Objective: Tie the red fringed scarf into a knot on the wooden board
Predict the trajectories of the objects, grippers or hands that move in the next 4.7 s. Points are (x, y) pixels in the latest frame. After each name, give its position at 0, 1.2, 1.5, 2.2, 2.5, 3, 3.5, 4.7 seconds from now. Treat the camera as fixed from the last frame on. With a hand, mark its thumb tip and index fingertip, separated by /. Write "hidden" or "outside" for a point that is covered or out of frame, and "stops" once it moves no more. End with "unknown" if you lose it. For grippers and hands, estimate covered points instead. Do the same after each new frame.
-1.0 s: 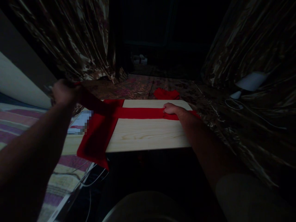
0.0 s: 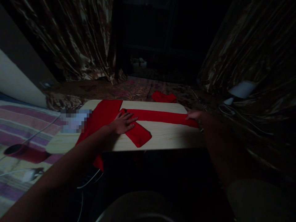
red fringed scarf: (150, 117) (144, 120) (143, 122) (143, 120) (140, 125) (139, 127) stops

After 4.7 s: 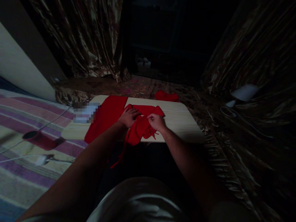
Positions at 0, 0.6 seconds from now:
right hand: (150, 119)/(147, 118) (144, 128)/(135, 124)

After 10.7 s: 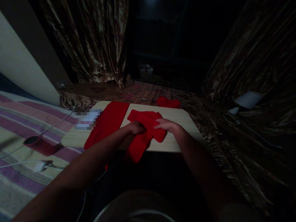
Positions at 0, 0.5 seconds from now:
left hand: (145, 127)/(144, 126) (144, 122)/(146, 118)
right hand: (152, 127)/(153, 125) (154, 118)/(156, 116)

